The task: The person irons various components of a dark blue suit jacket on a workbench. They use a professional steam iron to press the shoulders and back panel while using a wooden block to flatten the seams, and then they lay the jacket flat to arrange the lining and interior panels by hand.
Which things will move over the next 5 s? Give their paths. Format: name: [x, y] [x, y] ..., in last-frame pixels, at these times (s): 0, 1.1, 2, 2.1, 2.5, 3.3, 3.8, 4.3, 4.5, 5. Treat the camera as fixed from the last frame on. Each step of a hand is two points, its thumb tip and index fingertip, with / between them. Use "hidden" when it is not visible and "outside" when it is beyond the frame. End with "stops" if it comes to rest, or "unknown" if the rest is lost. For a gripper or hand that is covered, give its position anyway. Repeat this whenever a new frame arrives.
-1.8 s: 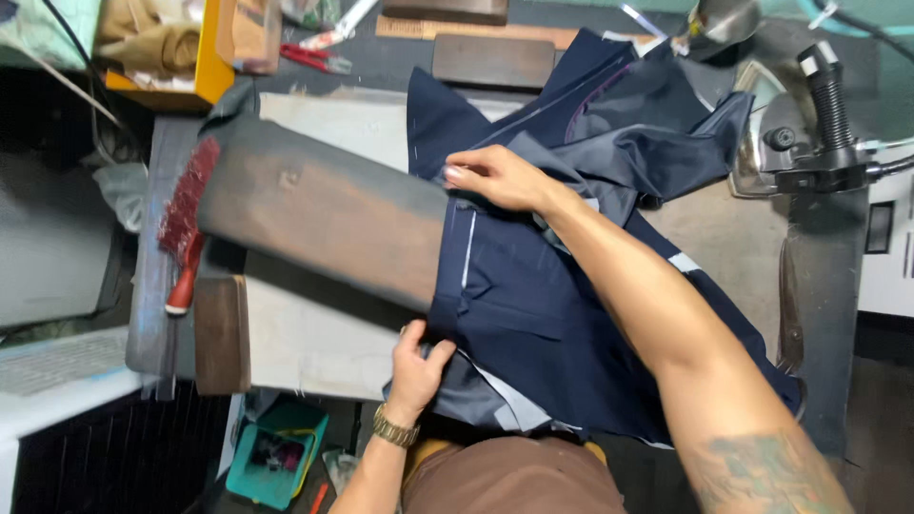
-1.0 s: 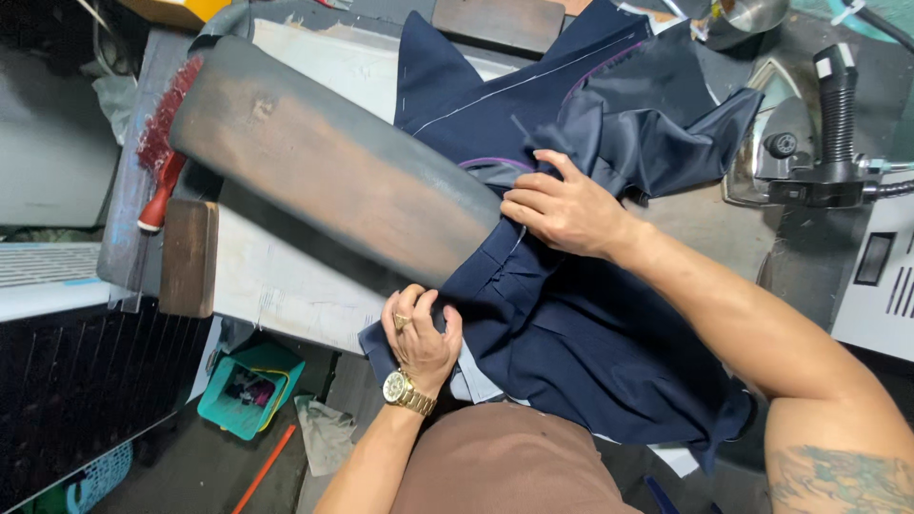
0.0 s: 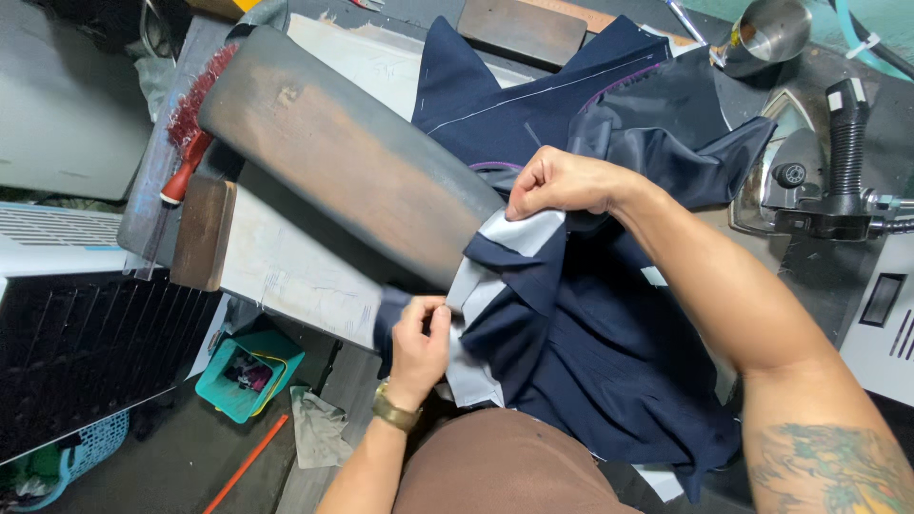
dark blue suit jacket: [586, 257] [583, 261] [581, 247] [574, 251] [571, 258] [546, 257] [547, 253] [545, 256] [547, 256] [553, 249]
left hand: [442, 307]/[445, 306] [418, 295]/[420, 301] [409, 295]/[408, 292] [436, 277]/[441, 273] [470, 281]/[492, 238] [441, 282]/[470, 219] [428, 292]/[468, 221] [417, 282]/[464, 219] [415, 285]/[465, 220] [419, 283]/[463, 206]
right hand: [509, 216]/[515, 220] [521, 236]/[514, 217] [518, 271]/[530, 259] [513, 279]/[528, 260] [499, 302]/[524, 285] [421, 274]/[474, 203] [427, 338]/[452, 336] [419, 336]/[426, 333] [391, 347]/[427, 347] [442, 302]/[461, 280]

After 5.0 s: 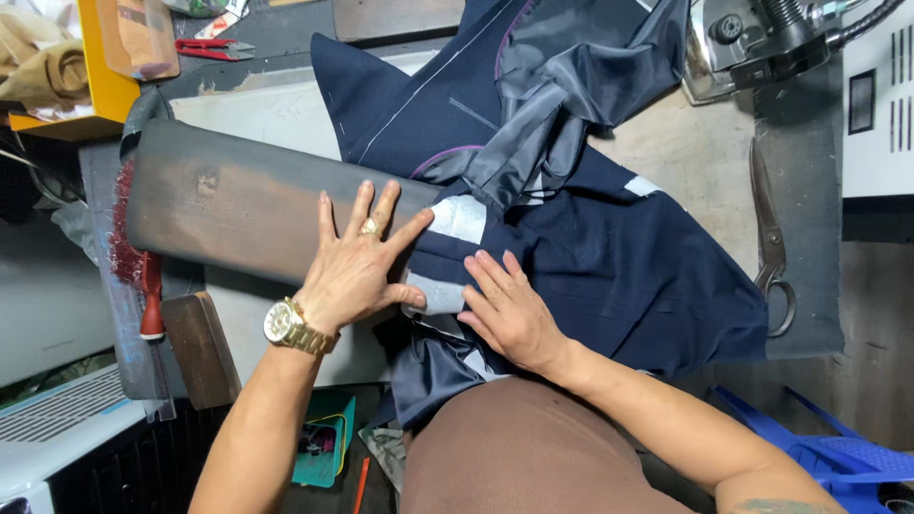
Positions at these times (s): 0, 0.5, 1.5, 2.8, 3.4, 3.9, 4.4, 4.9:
dark blue suit jacket: [536, 214] [538, 212] [529, 215] [500, 189] stops
steam iron: [745, 36] [745, 36] [745, 36] [525, 266] [437, 287] [395, 275] [409, 282] [417, 281]
dark wooden block: [199, 351] [199, 351] [199, 351] [199, 351] [199, 351] [199, 351] [194, 343] [151, 336]
left hand: [425, 306]/[429, 213] [423, 300]/[431, 215] [414, 303]/[427, 211] [401, 309]/[417, 208] [398, 313]/[413, 209] [366, 271]/[341, 205] [235, 348]/[194, 342] [182, 347]/[136, 352]
right hand: [455, 313]/[462, 285] [489, 317]/[492, 300] [539, 230]/[566, 181] [557, 240]/[572, 234] [449, 296]/[491, 276] [391, 288]/[437, 260] [419, 301]/[468, 273] [447, 292]/[498, 264]

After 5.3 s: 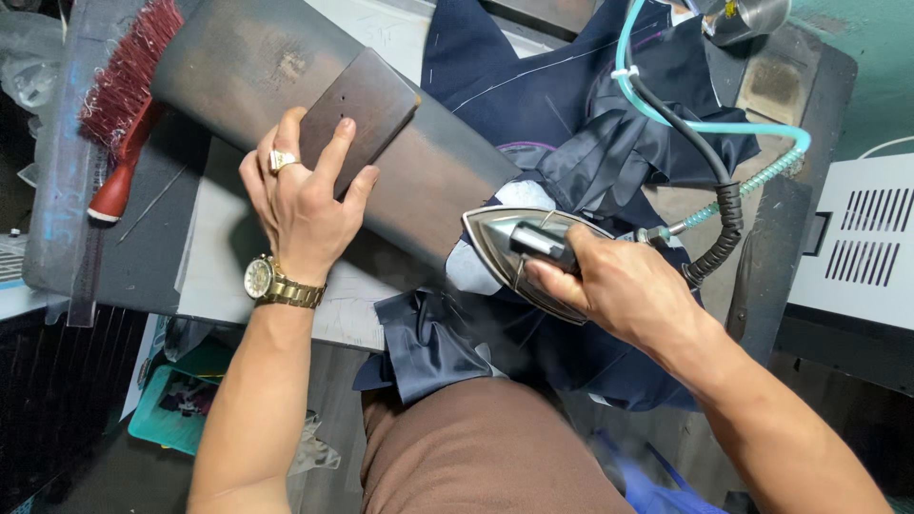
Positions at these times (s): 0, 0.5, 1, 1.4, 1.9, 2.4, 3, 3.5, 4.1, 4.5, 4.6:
steam iron: [543, 254] [522, 265] [524, 237] [509, 231] [526, 246] [505, 226] [516, 231] [521, 234] [520, 238] [523, 240] [532, 247]
left hand: [371, 167]/[351, 127] [368, 164]/[346, 127] [364, 159]/[346, 127] [355, 157]/[345, 126] [356, 155]/[347, 126] [356, 156]/[346, 126] [363, 155]/[344, 123] [367, 171]/[347, 126] stops
right hand: [535, 271]/[586, 264] [516, 295]/[567, 274] [511, 248]/[567, 243] [488, 240]/[538, 221] [511, 264]/[562, 245] [480, 236]/[534, 221] [491, 248]/[542, 230] [487, 244]/[538, 233] [487, 250]/[537, 236] [493, 257]/[542, 239] [508, 265]/[555, 246]

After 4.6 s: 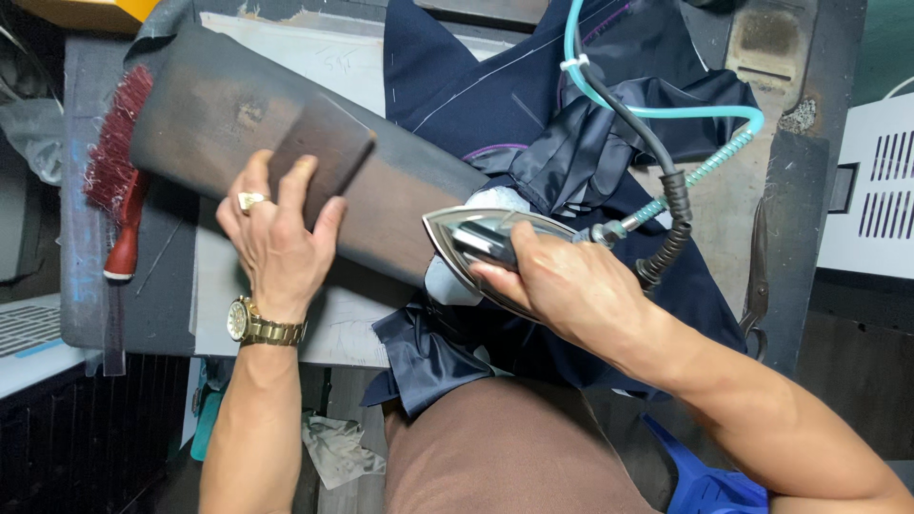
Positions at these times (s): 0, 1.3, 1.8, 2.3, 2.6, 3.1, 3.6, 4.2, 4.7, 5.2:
dark blue suit jacket: [557, 197] [557, 197] [557, 197] [557, 197] [557, 197] [557, 197] [557, 197] [561, 219] [629, 244] [611, 270]
padded sleeve pressing board: [321, 164] [321, 164] [321, 164] [321, 164] [321, 164] [321, 164] [321, 164] [336, 174] [135, 338] [291, 478]
steam iron: [503, 254] [850, 36] [831, 44] [822, 51] stops
dark wooden block: [314, 164] [498, 262] [493, 263] [495, 259] [491, 262] [439, 247] [347, 236] [203, 298] stops
large tailor's shears: [756, 293] [756, 293] [756, 293] [776, 276] [772, 269] [800, 264] stops
left hand: [340, 206]/[309, 161] [509, 288]/[533, 251] [510, 287]/[528, 252] [505, 286]/[521, 254] [494, 297]/[514, 262] [438, 283]/[458, 249] [381, 258]/[375, 218] [285, 228]/[278, 222] [162, 377]/[159, 381] [308, 498]/[299, 500]
right hand: [479, 276]/[528, 249] outside/[881, 7] [828, 81]/[860, 29] [737, 285]/[764, 307] [751, 271]/[769, 284] [693, 270]/[713, 256] [647, 310]/[668, 299] [699, 305]/[707, 341] [799, 71]/[795, 106] [585, 331]/[601, 313]

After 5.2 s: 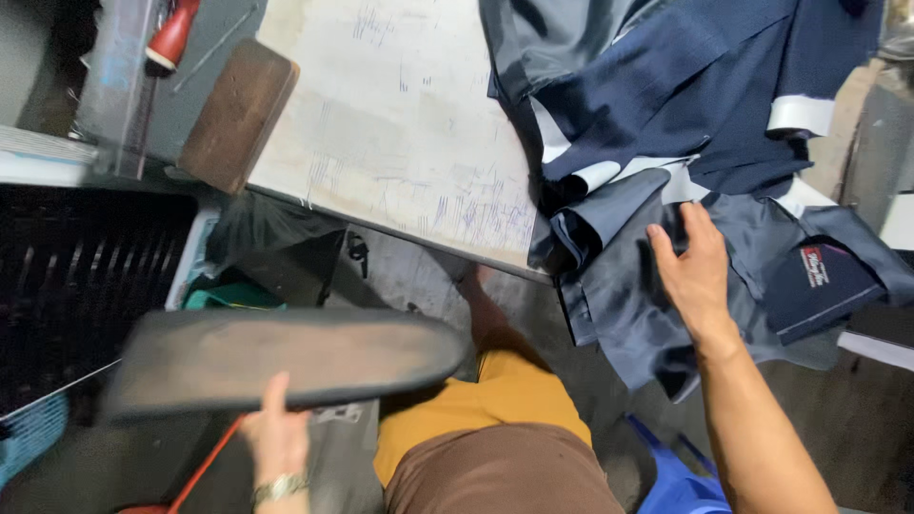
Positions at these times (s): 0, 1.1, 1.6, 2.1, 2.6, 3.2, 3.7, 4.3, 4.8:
dark blue suit jacket: [700, 157] [723, 103] [728, 93] [706, 118] [632, 95] [585, 93] outside [517, 60] outside
left hand: [300, 386]/[288, 387] [513, 171]/[506, 189] [545, 10]/[543, 16] [495, 30]/[495, 55] outside outside outside outside [732, 38]/[663, 56]
right hand: [653, 228]/[675, 211] [556, 262]/[608, 227] [590, 221]/[632, 208] [558, 163]/[556, 156] [721, 207]/[730, 205] [710, 28]/[776, 27] outside [800, 69]/[829, 88] [704, 73]/[696, 66]

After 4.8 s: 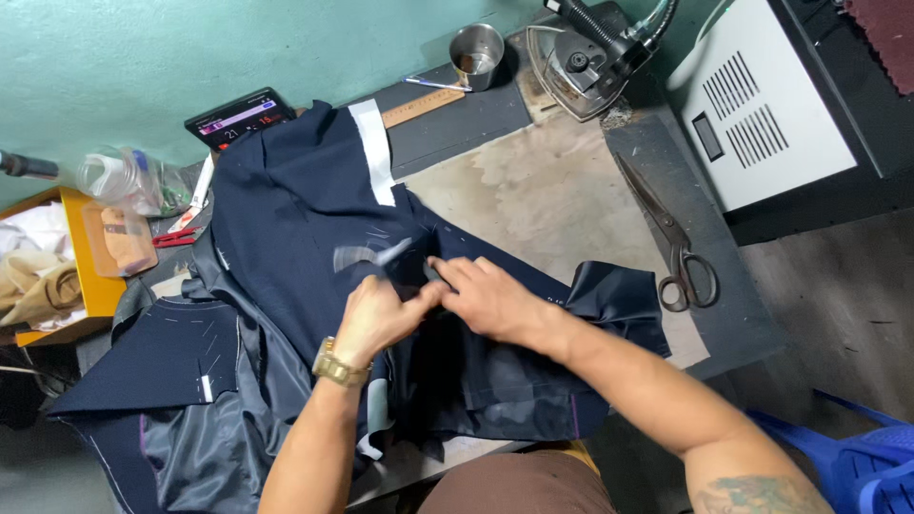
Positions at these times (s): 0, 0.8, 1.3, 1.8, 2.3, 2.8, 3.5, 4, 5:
dark blue suit jacket: [357, 307] [359, 301] [352, 300] [367, 303] [347, 308] [347, 319] [337, 320] [331, 338] [315, 357]
left hand: [437, 280]/[409, 315] [495, 382]/[477, 341] [406, 285]/[396, 272] [374, 454]/[372, 480] [474, 383]/[439, 348] [292, 387]/[285, 379] [381, 398]/[384, 368] [438, 414]/[437, 416] [284, 513]/[277, 495]
right hand: [447, 295]/[442, 290] [513, 264]/[539, 218] [609, 304]/[638, 260] [622, 276]/[643, 257] [550, 211]/[563, 213] [575, 234]/[598, 213] [512, 389]/[506, 379] [462, 342]/[478, 351] [443, 393]/[443, 391]

